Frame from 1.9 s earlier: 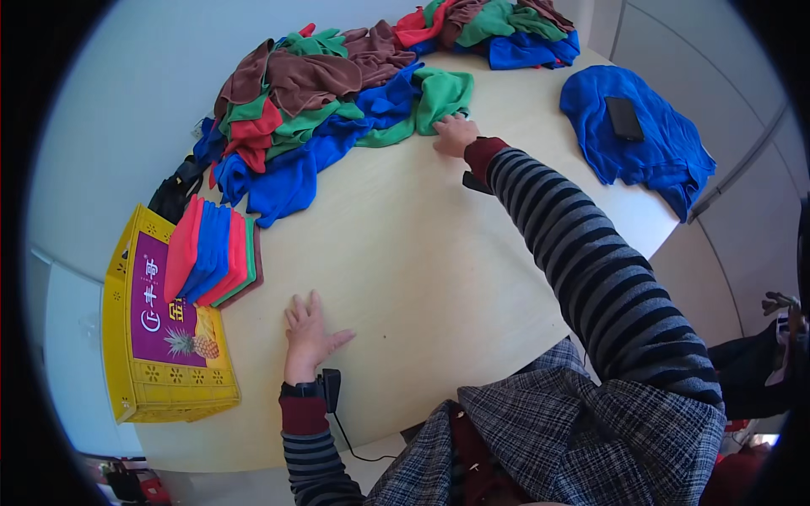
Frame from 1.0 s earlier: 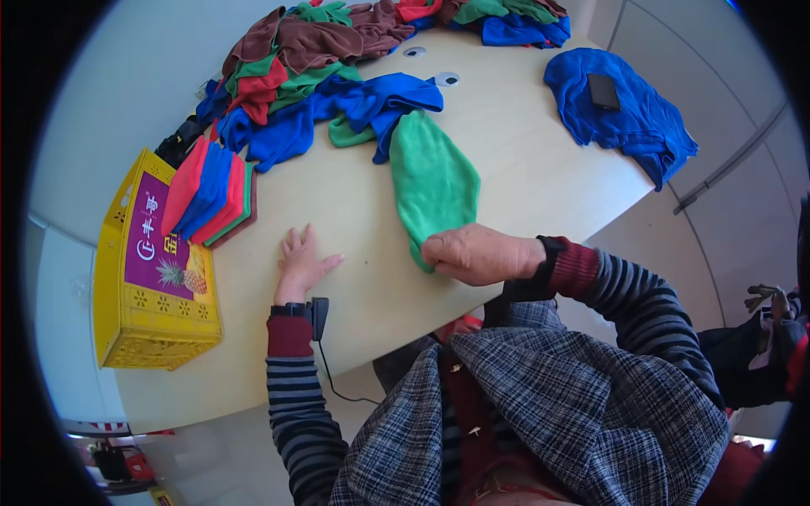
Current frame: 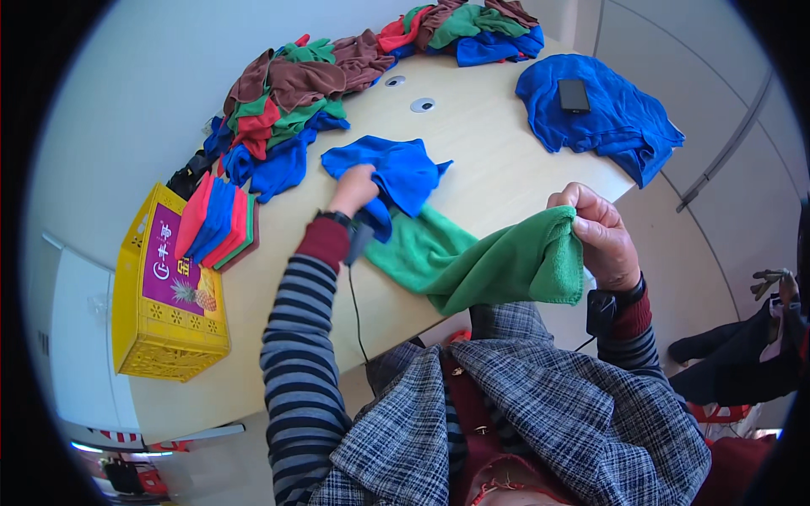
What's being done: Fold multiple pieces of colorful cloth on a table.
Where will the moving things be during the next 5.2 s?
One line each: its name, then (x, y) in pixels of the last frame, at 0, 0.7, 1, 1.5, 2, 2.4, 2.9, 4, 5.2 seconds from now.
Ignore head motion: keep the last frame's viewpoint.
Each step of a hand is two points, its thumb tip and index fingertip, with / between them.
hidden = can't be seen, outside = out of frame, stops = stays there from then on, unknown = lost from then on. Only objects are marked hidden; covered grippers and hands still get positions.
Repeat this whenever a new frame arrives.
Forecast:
green cloth: (475, 263) (460, 256) (457, 241) (408, 222) (383, 219) (387, 216) (375, 219) (385, 264) (369, 251)
small blue cloth: (397, 172) (397, 129) stops
left hand: (376, 184)/(376, 174) (357, 208)/(348, 198) (337, 226)/(329, 229) (245, 238)/(251, 240) (266, 256)/(267, 259) (282, 228)/(277, 228) (260, 264)/(265, 254) (247, 269)/(251, 269) (157, 301)/(164, 286)
right hand: (577, 219)/(568, 217) (592, 189)/(581, 180) (590, 168)/(576, 156) (545, 140)/(529, 136) (483, 253)/(475, 239) (489, 243)/(485, 240) (491, 176)/(485, 174) (499, 162)/(496, 167) (533, 75)/(520, 78)

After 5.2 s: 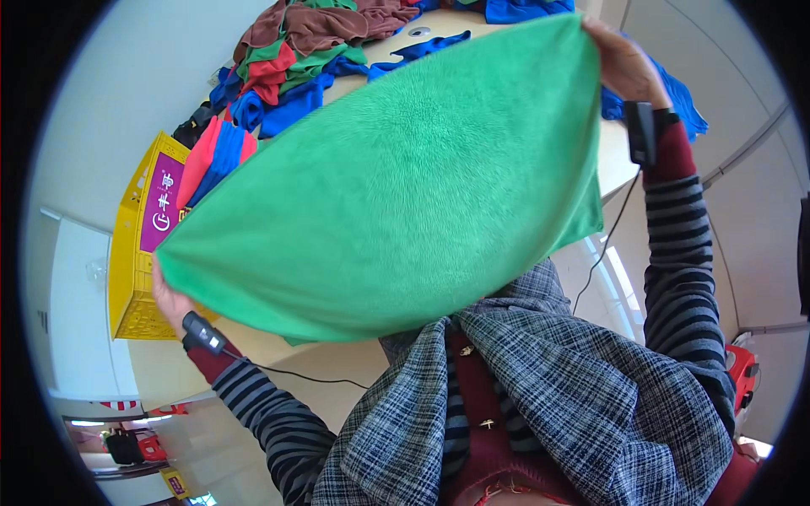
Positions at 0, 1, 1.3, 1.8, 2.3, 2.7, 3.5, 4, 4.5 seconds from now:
green cloth: (399, 196) (428, 258) (430, 260) (432, 264) (413, 238) (417, 232) (374, 92) (349, 155) (346, 103)
left hand: (153, 261)/(161, 245) (395, 189)/(399, 193) (402, 193)/(408, 197) (407, 195)/(418, 205) (369, 148)/(369, 153) (369, 147)/(363, 148) (192, 98)/(198, 96) (170, 124)/(181, 113) (185, 99)/(194, 88)
right hand: (593, 22)/(579, 23) (418, 189)/(420, 182) (423, 194)/(422, 185) (426, 209)/(426, 199) (437, 213)/(432, 203) (454, 225)/(444, 216) outside (418, 8)/(409, 12) (453, 24)/(438, 29)

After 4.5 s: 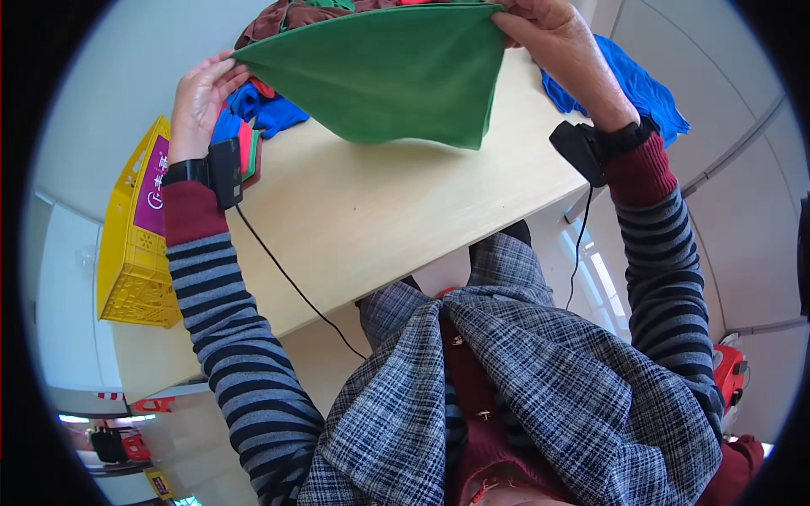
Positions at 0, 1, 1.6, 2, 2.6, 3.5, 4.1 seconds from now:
green cloth: (392, 73) (418, 175) (405, 181) (406, 183) (407, 190) (409, 185) (405, 184)
left hand: (227, 58)/(235, 51) (393, 122)/(392, 113) (348, 245)/(341, 256) (345, 246)/(339, 246) (349, 271)/(333, 262) (317, 232)/(314, 228) (342, 182)/(334, 164)
right hand: (495, 22)/(485, 24) (511, 183)/(511, 176) (504, 175)/(497, 164) (507, 180)/(497, 178) (514, 191)/(507, 194) (394, 285)/(367, 261) (387, 235)/(370, 213)

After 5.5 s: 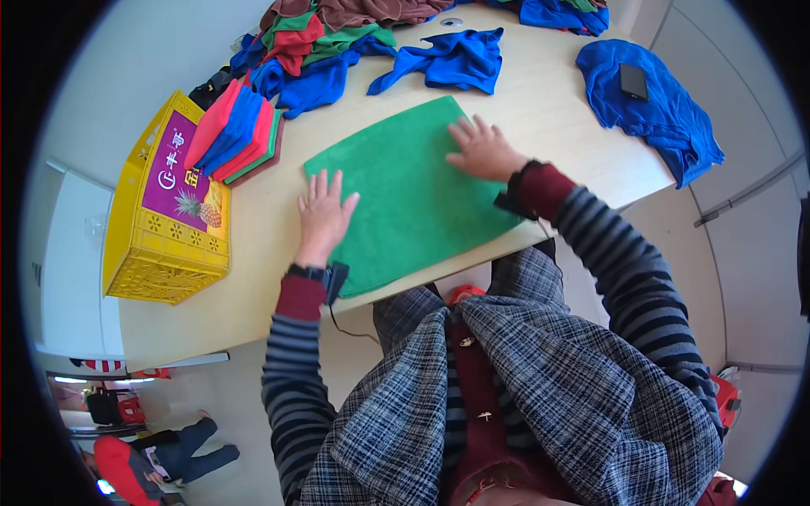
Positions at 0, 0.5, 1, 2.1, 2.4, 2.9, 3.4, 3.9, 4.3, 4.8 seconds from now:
green cloth: (411, 192) (410, 195) (407, 206) (396, 193) (395, 194) (399, 210) (406, 210) (403, 207) (405, 212) (407, 212)
left hand: (356, 198)/(336, 175) (358, 259)/(339, 235) (365, 303)/(355, 280) (317, 221)/(307, 213) (323, 246)/(304, 234) (322, 263)/(306, 248) (386, 235)/(373, 210) (368, 239)/(349, 215) (388, 254)/(374, 228) (410, 264)/(408, 244)
right hand: (450, 160)/(455, 127) (490, 195)/(495, 159) (496, 245)/(484, 202) (469, 144)/(474, 140) (481, 168)/(485, 150) (492, 180)/(487, 160) (404, 225)/(396, 196) (448, 191)/(446, 158) (436, 225)/(428, 192) (450, 250)/(435, 236)

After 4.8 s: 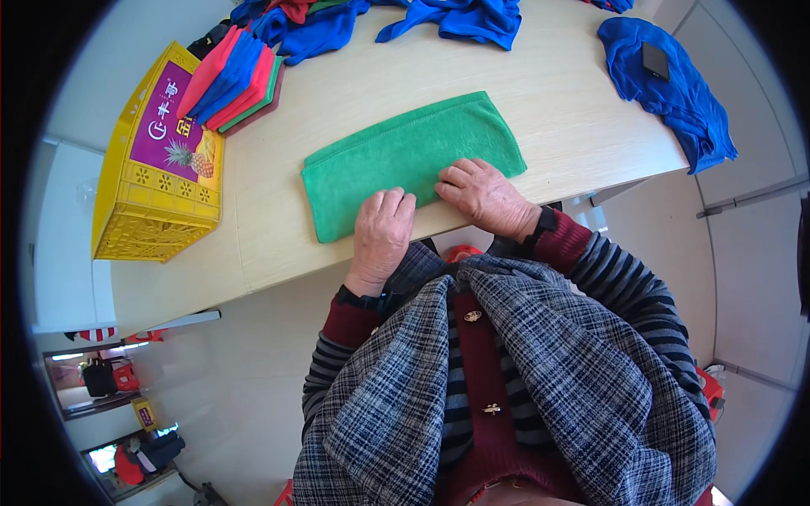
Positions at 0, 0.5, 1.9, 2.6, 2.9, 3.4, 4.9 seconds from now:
green cloth: (413, 161) (411, 162) (382, 155) (417, 150) (422, 150) (420, 136) (415, 160)
left hand: (411, 215)/(412, 193) (414, 224)/(412, 200) (299, 126)/(309, 124) (449, 121)/(437, 127) (393, 141)/(382, 134) (409, 184)/(396, 145) (429, 116)/(438, 107)
right hand: (455, 203)/(441, 188) (439, 210)/(437, 199) (383, 237)/(377, 181) (418, 263)/(421, 232) (408, 250)/(396, 206) (392, 205)/(388, 171) (405, 176)/(404, 138)

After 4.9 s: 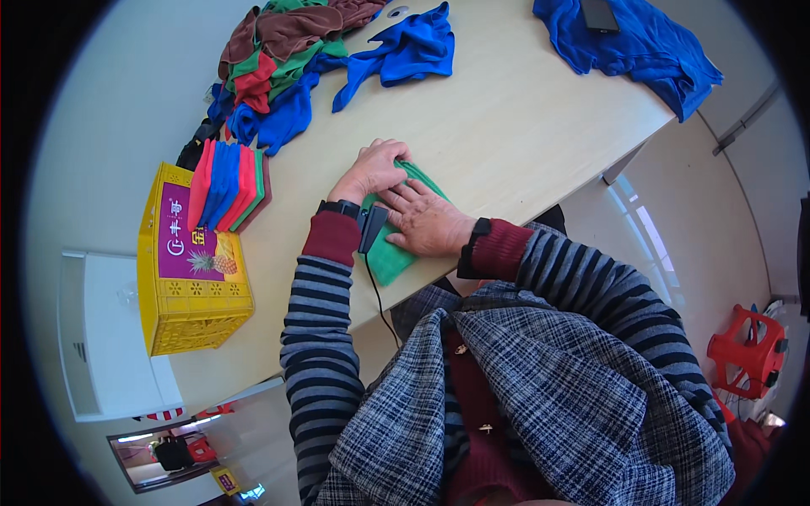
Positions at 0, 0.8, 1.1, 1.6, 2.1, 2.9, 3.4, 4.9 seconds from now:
left hand: (398, 173)/(405, 160) (365, 191)/(356, 174) (396, 249)/(370, 223) (391, 256)/(369, 230) (385, 255)/(363, 231) (376, 234)/(353, 212) (396, 252)/(373, 227) (398, 227)/(372, 201)
right hand: (390, 239)/(381, 203) (394, 237)/(383, 203) (393, 236)/(381, 201) (378, 265)/(364, 230) (424, 208)/(413, 175) (394, 201)/(387, 169) (391, 233)/(378, 202) (398, 217)/(394, 176)

